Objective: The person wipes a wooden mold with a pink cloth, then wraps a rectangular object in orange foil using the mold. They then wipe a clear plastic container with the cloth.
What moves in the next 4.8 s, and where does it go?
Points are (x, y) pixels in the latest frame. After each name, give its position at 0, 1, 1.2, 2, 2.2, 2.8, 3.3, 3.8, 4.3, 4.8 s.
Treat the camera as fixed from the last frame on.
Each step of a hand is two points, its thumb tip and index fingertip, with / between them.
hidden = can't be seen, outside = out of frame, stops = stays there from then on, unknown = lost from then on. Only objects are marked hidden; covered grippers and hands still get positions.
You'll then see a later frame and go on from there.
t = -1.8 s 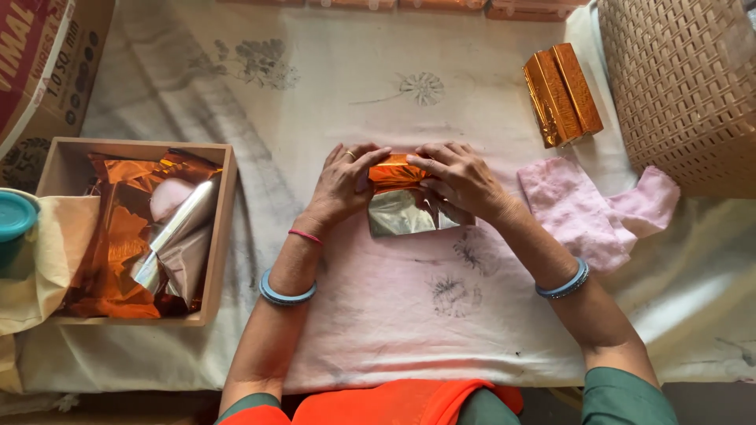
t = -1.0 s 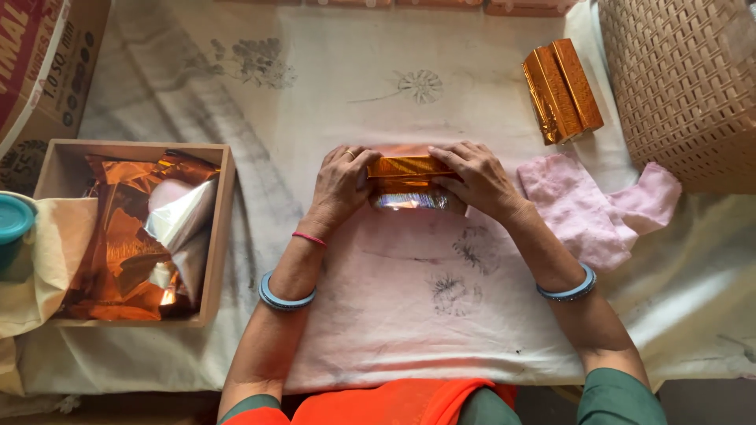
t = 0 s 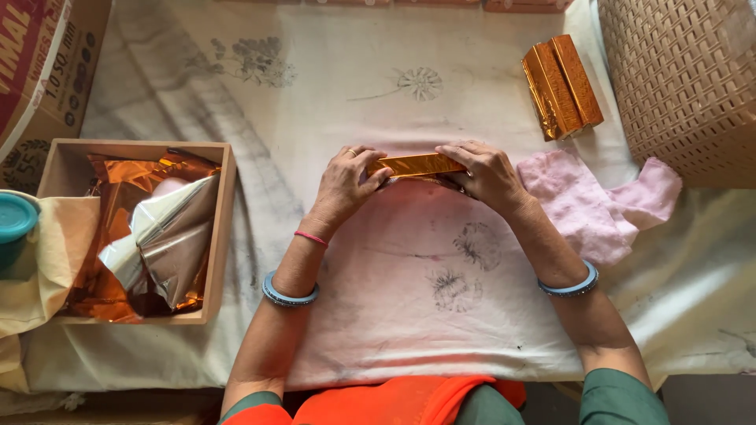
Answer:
orange foil-wrapped bar: (416, 165) (415, 168) (415, 170) (414, 174) (417, 173) (465, 136) (533, 88) (527, 88) (541, 100) (541, 100)
left hand: (389, 171)/(382, 156) (391, 178)/(383, 152) (392, 181)/(384, 159) (392, 179)/(384, 147) (389, 187)/(386, 161) (427, 218)/(428, 190) (444, 237)/(442, 220) (441, 234)/(439, 222) (442, 266)/(448, 230) (280, 341)/(251, 311)
right hand: (445, 176)/(440, 147) (444, 180)/(440, 151) (442, 181)/(440, 154) (436, 187)/(438, 158) (439, 186)/(440, 155) (478, 166)/(488, 134) (526, 121)/(542, 98) (513, 130)/(533, 99) (471, 168)/(480, 128) (452, 188)/(443, 155)

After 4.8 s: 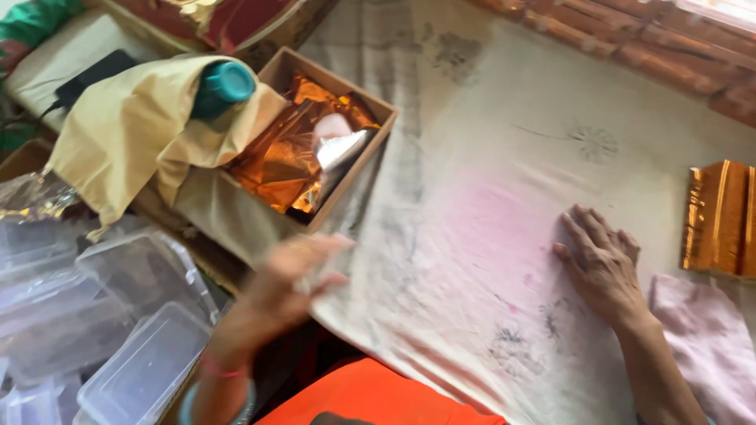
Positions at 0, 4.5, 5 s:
right hand: (558, 251)/(567, 216) (577, 242)/(585, 211) (583, 239)/(593, 208)

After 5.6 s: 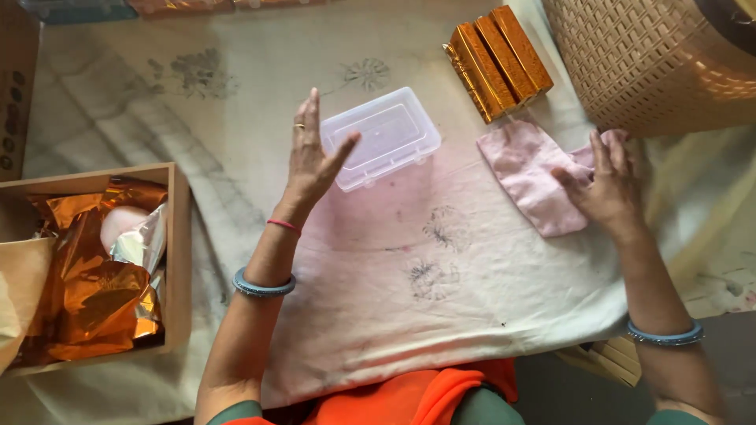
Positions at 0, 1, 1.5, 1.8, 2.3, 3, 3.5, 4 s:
pink cloth: (547, 175) (364, 117) (404, 110) (395, 83) (449, 141) (436, 142) (375, 193) (422, 131)
clear plastic container: (379, 138) (395, 130) (363, 145) (373, 142) (383, 138) (402, 139) (403, 136) (399, 152)
left hand: (356, 135)/(307, 90) (364, 190)/(305, 109) (369, 196)/(305, 107) (371, 193)/(305, 107) (374, 189)/(327, 113) (386, 178)/(367, 131) (376, 178)/(364, 136) (359, 174)/(383, 141)
right hand: (557, 175)/(596, 132) (333, 159)/(327, 133) (371, 143)/(364, 115) (356, 110)/(358, 89) (445, 133)/(452, 128) (430, 146)/(448, 107) (369, 225)/(357, 216) (427, 145)/(427, 137)

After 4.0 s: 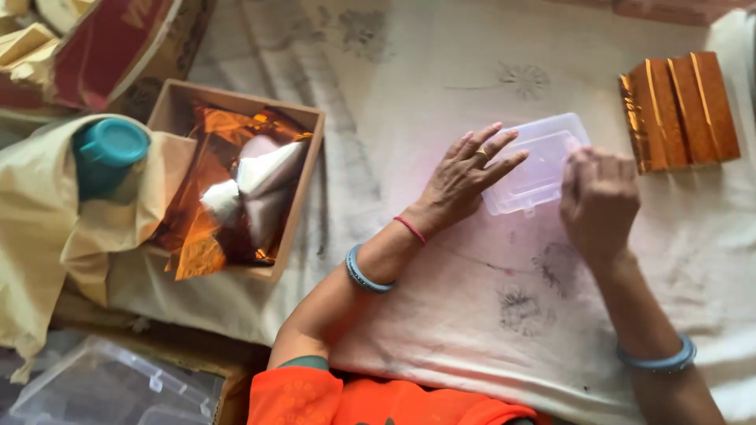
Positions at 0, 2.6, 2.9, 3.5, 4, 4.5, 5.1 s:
pink cloth: (576, 151) (567, 131) stops
cream cloth bag: (59, 218) (59, 218) (39, 199) (108, 175) (86, 200) (87, 212) outside
right hand: (570, 167)/(573, 159) (563, 142)/(564, 133) (566, 147)/(564, 134) (566, 146)/(565, 135) (569, 151)/(569, 140) stops

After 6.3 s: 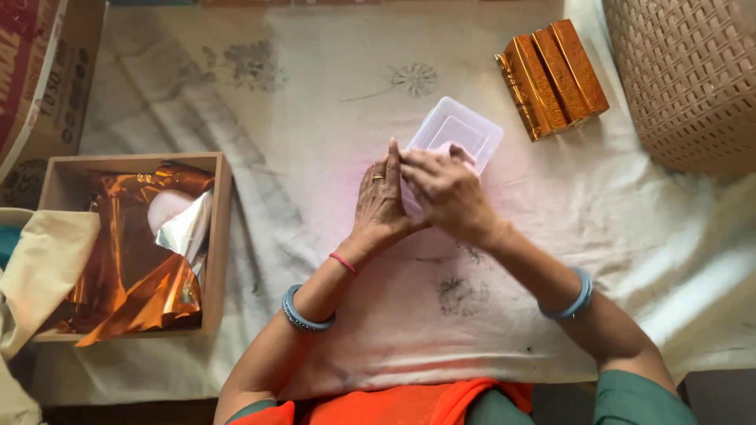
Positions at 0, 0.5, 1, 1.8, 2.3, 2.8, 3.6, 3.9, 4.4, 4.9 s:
pink cloth: (450, 155) (489, 111) (461, 147) (500, 111) (476, 99) (412, 152) (423, 103) (401, 114) (485, 120) (444, 128)
clear plastic container: (450, 148) (446, 163) (436, 156) (440, 159) (426, 134) (414, 116) (407, 157) (412, 155) (428, 139) (425, 135)
left hand: (439, 219)/(386, 138) (447, 221)/(410, 150) (427, 208)/(385, 133) (427, 205)/(392, 137) (424, 182)/(389, 140) (394, 166)/(382, 141) (363, 149)/(383, 138) (364, 150)/(375, 135) (412, 182)/(396, 142) (410, 180)/(393, 140)
right hand: (412, 180)/(404, 157) (496, 109)/(493, 104) (443, 159)/(451, 149) (509, 96)/(490, 102) (464, 116)/(474, 95) (384, 201)/(377, 180) (413, 145)/(407, 122) (390, 174)/(380, 153) (511, 104)/(497, 100) (413, 167)/(418, 148)

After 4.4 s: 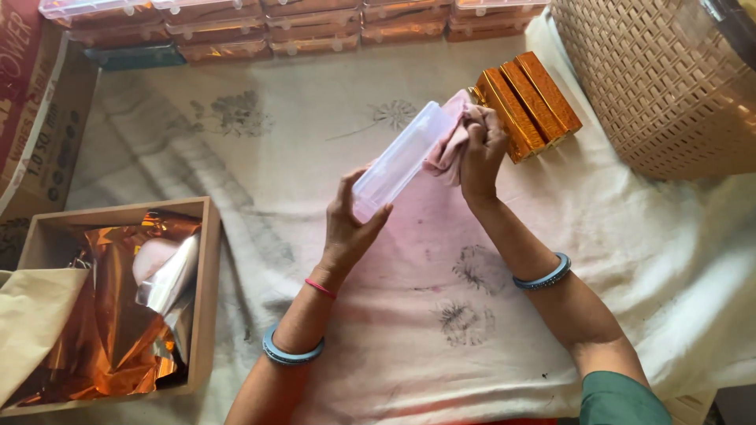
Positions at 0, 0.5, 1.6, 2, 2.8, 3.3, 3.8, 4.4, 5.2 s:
pink cloth: (452, 137) (412, 147) (421, 143) (412, 150) (414, 121) (411, 135) (408, 149) (422, 144) (403, 158)
clear plastic container: (399, 161) (396, 157) (399, 191) (382, 199) (388, 186) (398, 202) (401, 204) (400, 194) (397, 220)
left hand: (389, 204)/(367, 167) (387, 203)/(364, 165) (359, 210)/(331, 145) (312, 174)/(309, 161) (351, 178)/(346, 175) (368, 192)/(361, 189) (382, 196)/(371, 174) (366, 186)/(364, 173) (376, 193)/(373, 166)
right hand: (474, 120)/(461, 117) (387, 189)/(389, 170) (439, 151)/(424, 135) (406, 161)/(409, 143) (384, 161)/(396, 130) (403, 157)/(400, 135) (379, 190)/(388, 156) (442, 136)/(431, 132) (407, 168)/(402, 144)

